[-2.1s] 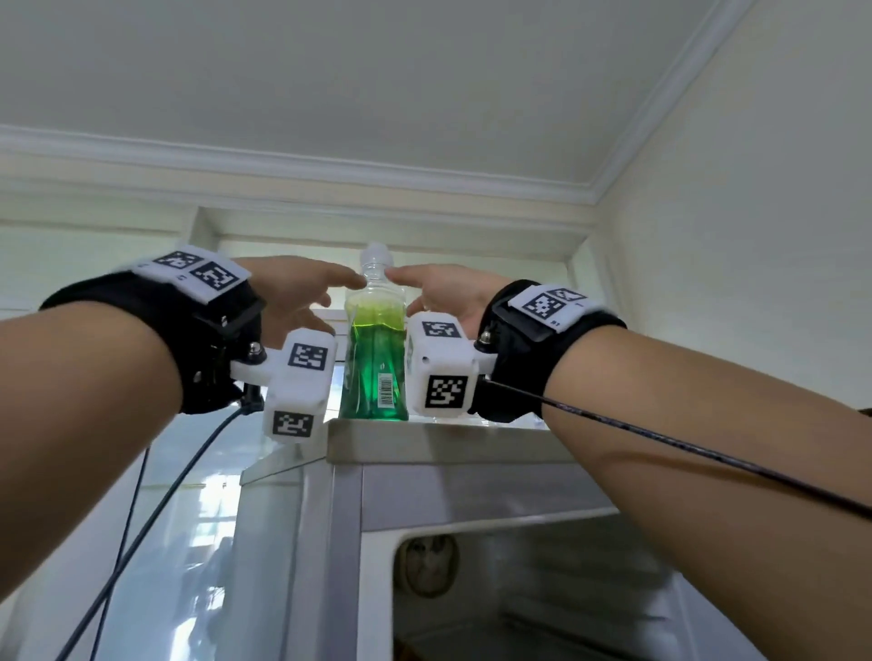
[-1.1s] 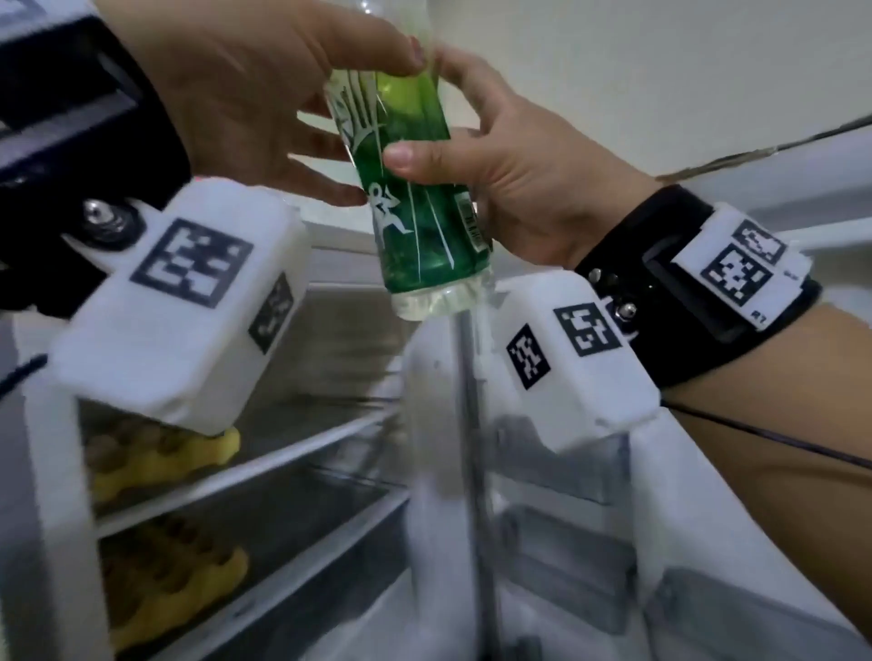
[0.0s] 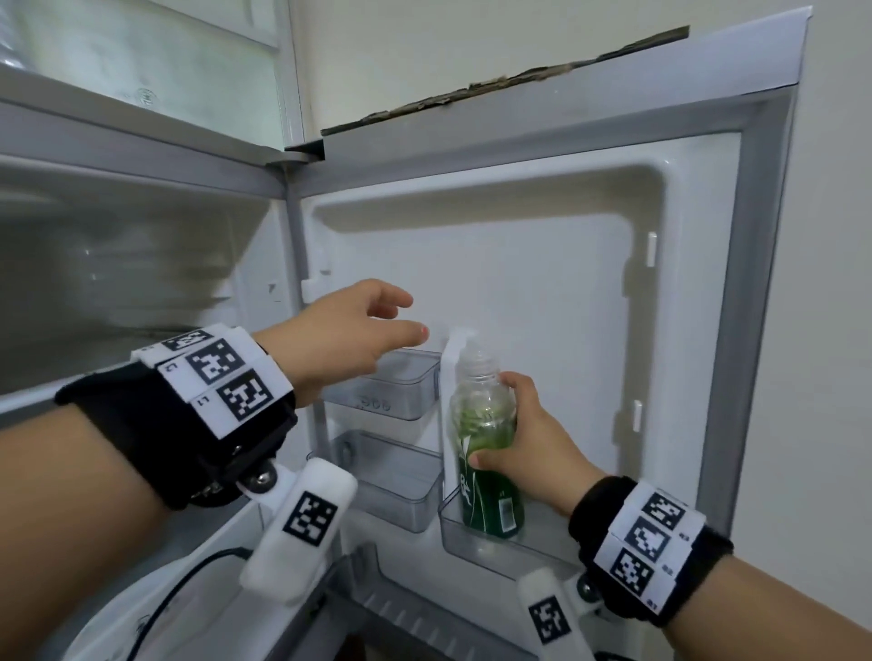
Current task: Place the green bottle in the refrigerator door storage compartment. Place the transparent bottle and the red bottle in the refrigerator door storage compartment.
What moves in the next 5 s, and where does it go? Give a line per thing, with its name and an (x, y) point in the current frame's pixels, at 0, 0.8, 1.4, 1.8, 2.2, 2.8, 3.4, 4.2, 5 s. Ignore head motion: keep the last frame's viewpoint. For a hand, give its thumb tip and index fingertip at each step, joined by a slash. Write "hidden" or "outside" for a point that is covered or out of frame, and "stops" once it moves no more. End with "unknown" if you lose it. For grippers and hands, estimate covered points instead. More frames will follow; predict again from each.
clear bottle with purple label: outside outside outside outside outside hidden hidden outside (390, 244)
red-label water bottle: outside outside outside outside outside outside outside outside (551, 372)
left hand: (429, 325)/(419, 296) outside outside outside outside outside outside outside (427, 261)/(388, 211)
right hand: (473, 460)/(493, 378) outside outside outside outside outside outside outside (503, 366)/(551, 292)

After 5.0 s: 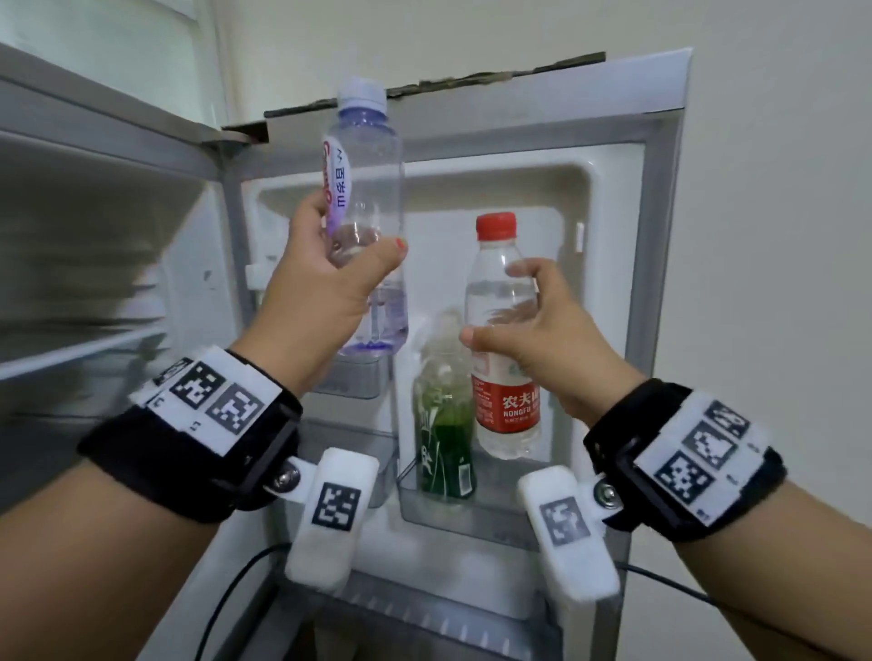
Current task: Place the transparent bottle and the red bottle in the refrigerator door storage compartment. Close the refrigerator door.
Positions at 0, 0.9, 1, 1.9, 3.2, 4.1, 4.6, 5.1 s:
clear bottle with purple label: (365, 221) (322, 255) (332, 266) (348, 300) (348, 300) hidden hidden hidden
red-label water bottle: (503, 341) (503, 418) (503, 418) (503, 418) (503, 418) hidden hidden hidden
refrigerator door: (450, 361) (450, 361) (450, 361) (450, 361) (450, 377) (11, 417) outside outside
left hand: (397, 239)/(353, 193) (346, 256)/(311, 229) (357, 272)/(323, 242) (369, 329)/(373, 341) (241, 429)/(245, 430) unknown
right hand: (463, 336)/(501, 271) (471, 359)/(523, 298) (469, 347)/(517, 287) (521, 297)/(542, 240) (667, 237)/(655, 225) unknown

